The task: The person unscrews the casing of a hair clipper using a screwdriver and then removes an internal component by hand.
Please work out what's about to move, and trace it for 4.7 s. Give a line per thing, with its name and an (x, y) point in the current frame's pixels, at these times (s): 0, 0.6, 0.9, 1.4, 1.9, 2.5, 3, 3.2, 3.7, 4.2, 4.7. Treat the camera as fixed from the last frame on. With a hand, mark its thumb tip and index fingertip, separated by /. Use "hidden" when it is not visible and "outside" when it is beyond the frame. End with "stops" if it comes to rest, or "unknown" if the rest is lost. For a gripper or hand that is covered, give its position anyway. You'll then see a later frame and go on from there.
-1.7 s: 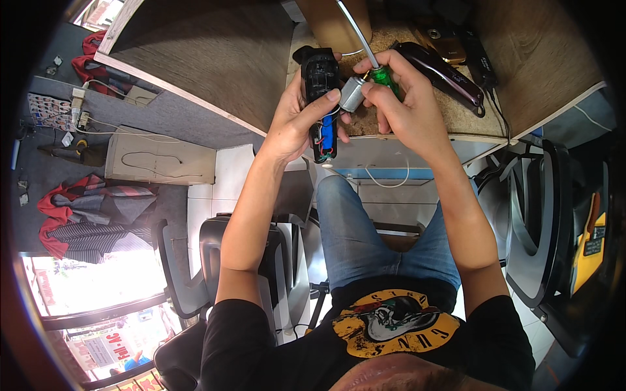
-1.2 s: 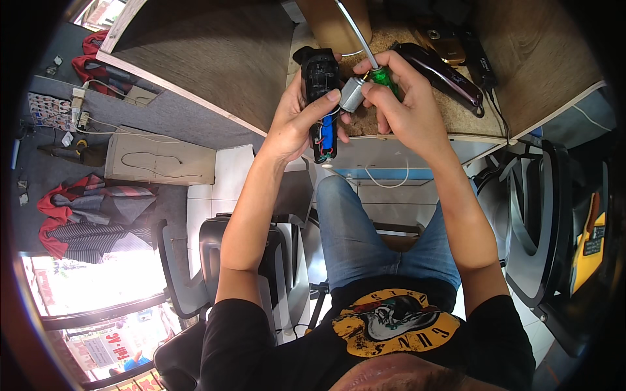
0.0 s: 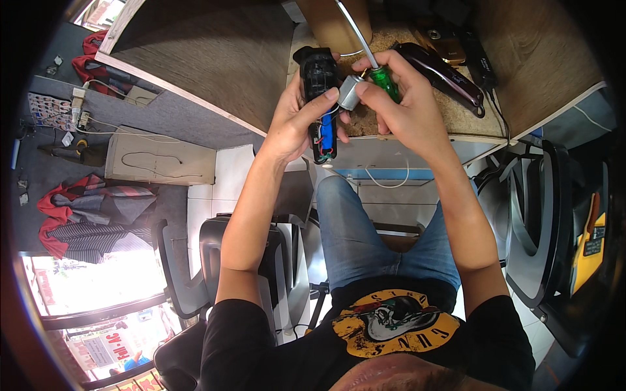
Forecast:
left hand: (339, 93)/(336, 61) (302, 69)/(331, 69) (300, 67)/(330, 66) (303, 67)/(330, 66) (304, 67)/(329, 68) (305, 68)/(332, 69) (306, 69)/(332, 66) (308, 71)/(333, 60) (309, 74)/(332, 59) (314, 75)/(338, 68) (298, 72)/(338, 74)

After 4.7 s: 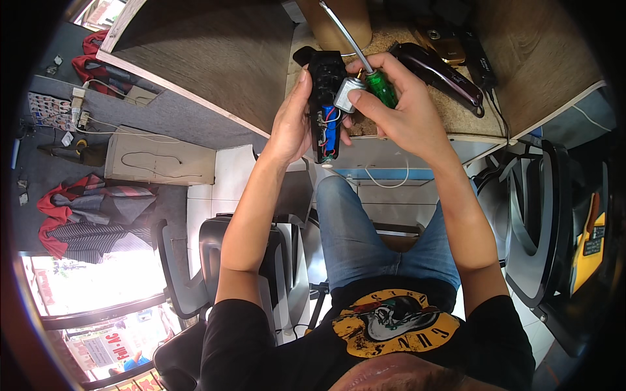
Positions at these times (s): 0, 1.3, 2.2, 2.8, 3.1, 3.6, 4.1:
left hand: (298, 72)/(338, 74) (323, 77)/(342, 64) (313, 72)/(340, 65) (313, 71)/(332, 58) (314, 72)/(333, 60) (316, 73)/(335, 61) (322, 76)/(336, 64)
right hand: (351, 96)/(352, 76) (348, 93)/(356, 73) (342, 107)/(353, 73) unknown

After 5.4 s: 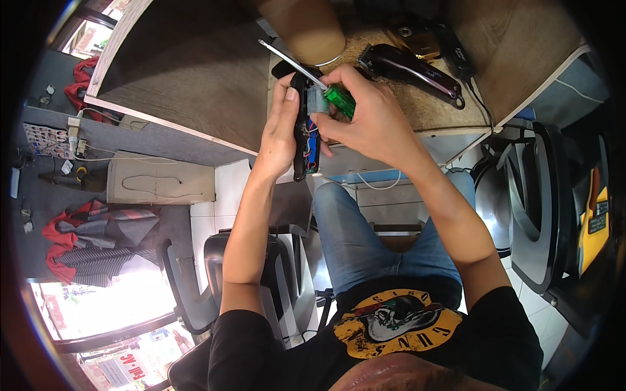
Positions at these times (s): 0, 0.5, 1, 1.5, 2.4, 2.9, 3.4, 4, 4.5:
small silver motor: (317, 101) (317, 101) (315, 101) (317, 100) (328, 91) (326, 89) (324, 92) (305, 99) (306, 105)
green-handled screwdriver: (311, 78) (310, 78) (303, 83) (313, 77) (333, 66) (332, 62) (329, 68) (366, 48) (326, 65)
left hand: (291, 89)/(308, 79) (291, 86)/(309, 79) (290, 88)/(305, 80) (296, 87)/(313, 79) (304, 84)/(321, 79) (303, 84)/(322, 79) (303, 86)/(319, 80) (304, 96)/(306, 77) (304, 97)/(305, 78)
right hand: (315, 121)/(326, 87) (320, 118)/(327, 90) (317, 118)/(325, 88) (319, 117)/(324, 89) (326, 108)/(339, 79) (326, 106)/(337, 76) (325, 111)/(333, 81) (334, 85)/(339, 62) (320, 107)/(324, 80)

